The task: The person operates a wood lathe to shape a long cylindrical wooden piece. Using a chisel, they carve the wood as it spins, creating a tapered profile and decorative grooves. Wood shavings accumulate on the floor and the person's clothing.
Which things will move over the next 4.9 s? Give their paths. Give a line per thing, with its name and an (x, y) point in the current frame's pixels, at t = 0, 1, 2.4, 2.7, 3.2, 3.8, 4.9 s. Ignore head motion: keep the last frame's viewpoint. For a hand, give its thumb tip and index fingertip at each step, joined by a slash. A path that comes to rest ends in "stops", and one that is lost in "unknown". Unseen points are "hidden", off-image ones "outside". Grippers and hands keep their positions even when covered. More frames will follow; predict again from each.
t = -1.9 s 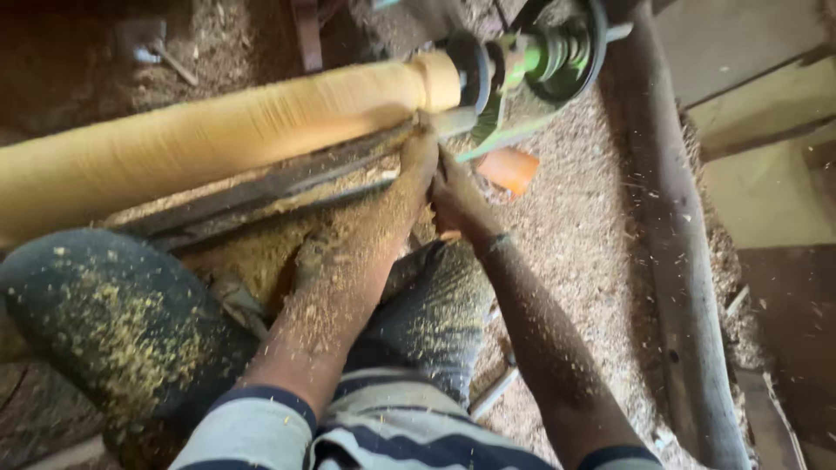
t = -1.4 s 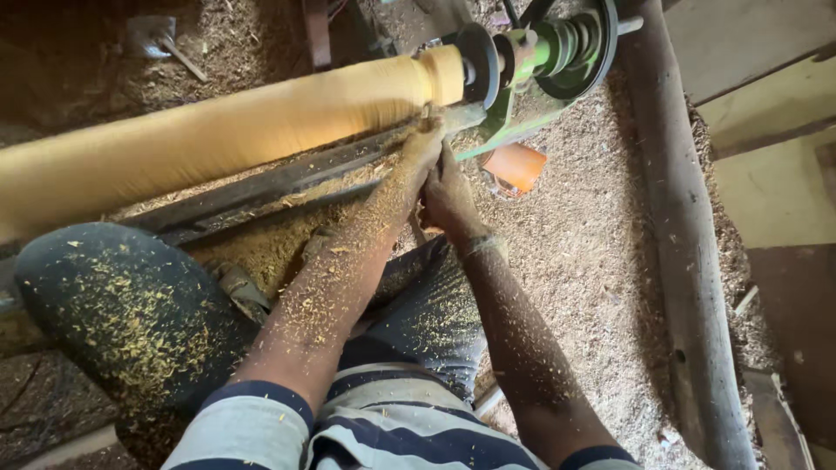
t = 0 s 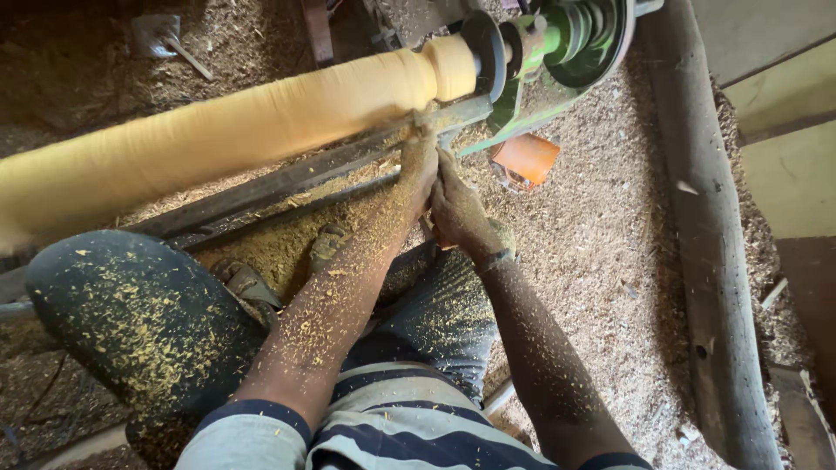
wood-turning chisel: (430, 175) (438, 170) (429, 168) (431, 170) (433, 168) (432, 168) (395, 189)
left hand: (427, 125)/(437, 128) (432, 115)/(439, 133) (425, 118)/(447, 148) (427, 114)/(448, 147) (423, 116)/(446, 141) (422, 118)/(442, 135) (380, 138)/(403, 151)
right hand: (439, 177)/(442, 149) (444, 172)/(442, 147) (432, 165)/(439, 137) (434, 166)/(441, 137) (434, 166)/(438, 136) (429, 164)/(430, 134) (396, 190)/(399, 162)

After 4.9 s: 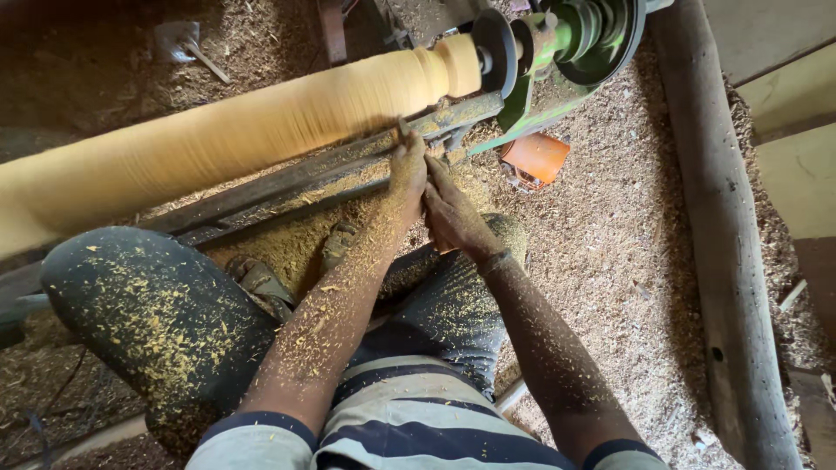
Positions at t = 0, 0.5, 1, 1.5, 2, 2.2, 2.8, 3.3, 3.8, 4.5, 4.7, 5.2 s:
wood-turning chisel: (423, 183) (427, 179) (436, 177) (441, 170) (435, 174) (432, 176) (424, 183) (421, 183) (417, 190) (396, 190) (394, 195) (387, 194)
left hand: (410, 132)/(430, 145) (413, 129)/(430, 139) (428, 121)/(442, 144) (438, 121)/(448, 131) (422, 125)/(438, 146) (417, 128)/(428, 134) (406, 131)/(428, 144) (403, 134)/(422, 147) (397, 138)/(416, 156) (377, 141)/(401, 152) (372, 140)/(393, 156) (369, 148)/(387, 157)
right hand: (426, 183)/(427, 157) (429, 175)/(432, 147) (439, 167)/(436, 145) (442, 163)/(442, 139) (436, 175)/(434, 151) (427, 172)/(426, 144) (421, 176)/(417, 148) (422, 185)/(420, 156) (413, 187)/(411, 156) (394, 193)/(394, 162) (387, 192)/(388, 161) (384, 198)/(386, 169)

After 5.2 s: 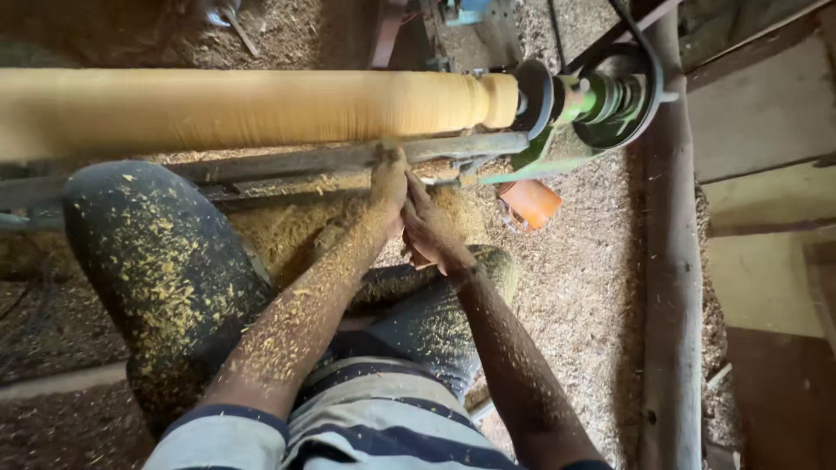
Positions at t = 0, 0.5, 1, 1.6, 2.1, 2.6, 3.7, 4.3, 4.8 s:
wood-turning chisel: (404, 204) (396, 212) (392, 215) (374, 207) (405, 201) (415, 203) (435, 201) stops
left hand: (397, 158)/(410, 171) (389, 157)/(405, 181) (378, 160)/(393, 177) (363, 151)/(379, 163) (397, 152)/(414, 167) (408, 154)/(417, 167) (432, 149)/(442, 164) (436, 154)/(446, 171) (431, 155)/(437, 156)
right hand: (405, 205)/(411, 180) (397, 205)/(402, 174) (385, 206)/(387, 175) (371, 204)/(371, 167) (401, 199)/(405, 166) (412, 199)/(417, 168) (436, 189)/(443, 163) (445, 195)/(447, 169) (436, 194)/(441, 168)

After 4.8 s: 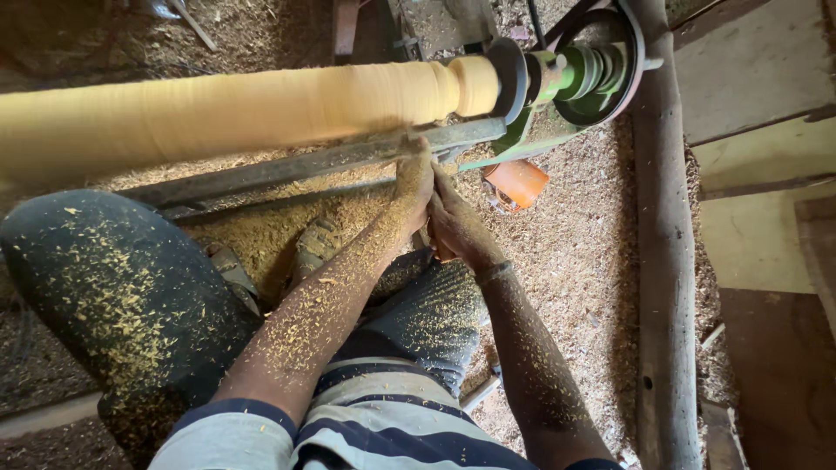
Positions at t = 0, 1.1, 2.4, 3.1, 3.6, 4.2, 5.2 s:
wood-turning chisel: (428, 191) (428, 206) (530, 198) (514, 175) (523, 173) (524, 177) (555, 183)
left hand: (419, 140)/(426, 138) (420, 148)/(435, 172) (547, 179)/(553, 178) (520, 150)/(523, 168) (525, 149)/(525, 170) (526, 151)/(522, 169) (558, 173)/(559, 166)
right hand: (426, 185)/(430, 154) (432, 206)/(439, 168) (507, 221)/(543, 207) (515, 195)/(519, 175) (527, 189)/(533, 161) (528, 190)/(534, 166) (541, 206)/(577, 185)

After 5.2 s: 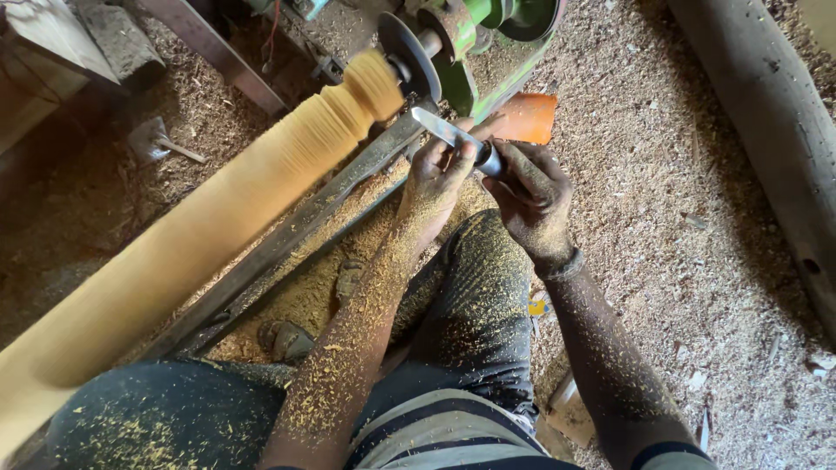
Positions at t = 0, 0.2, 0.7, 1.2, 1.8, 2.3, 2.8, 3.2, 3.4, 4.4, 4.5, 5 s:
wood-turning chisel: (479, 153) (475, 156) (454, 163) (452, 154) (457, 154) (460, 156) (459, 155) (461, 158) (458, 156) (373, 221) stops
left hand: (472, 144)/(479, 128) (468, 144)/(472, 133) (453, 140)/(469, 147) (447, 128)/(456, 145) (453, 126)/(459, 145) (458, 128)/(462, 147) (456, 126)/(461, 146) (458, 127)/(462, 147) (457, 131)/(457, 143) (352, 193)/(375, 190) (349, 192)/(372, 189) (341, 182)/(367, 189)
right hand: (482, 184)/(498, 144) (477, 187)/(490, 146) (457, 187)/(455, 159) (458, 168)/(456, 141) (462, 169)/(460, 141) (463, 168)/(461, 141) (466, 167)/(466, 137) (466, 165)/(467, 135) (465, 171)/(472, 142) (389, 234)/(373, 204) (382, 235)/(366, 204) (363, 234)/(349, 199)

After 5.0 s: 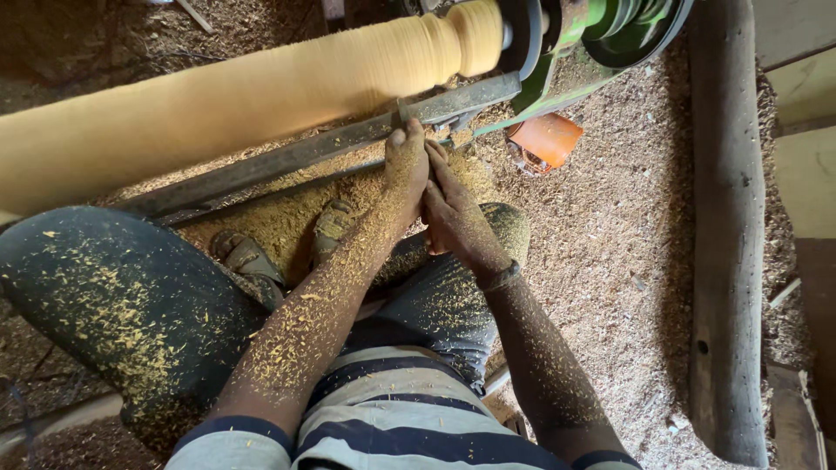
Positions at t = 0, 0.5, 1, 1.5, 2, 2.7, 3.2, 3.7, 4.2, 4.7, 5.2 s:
left hand: (408, 118)/(429, 138) (417, 115)/(435, 142) (419, 119)/(435, 136) (417, 113)/(436, 135) (409, 107)/(430, 127) (425, 108)/(436, 128) (422, 109)/(436, 126) (417, 108)/(435, 125) (421, 107)/(437, 132) (422, 104)/(427, 121) (415, 99)/(429, 119)
right hand: (425, 177)/(425, 137) (427, 169)/(425, 132) (424, 172)/(426, 139) (429, 172)/(423, 142) (427, 163)/(420, 134) (421, 169)/(417, 135) (424, 171)/(411, 143) (425, 166)/(414, 138) (414, 169)/(409, 135) stops

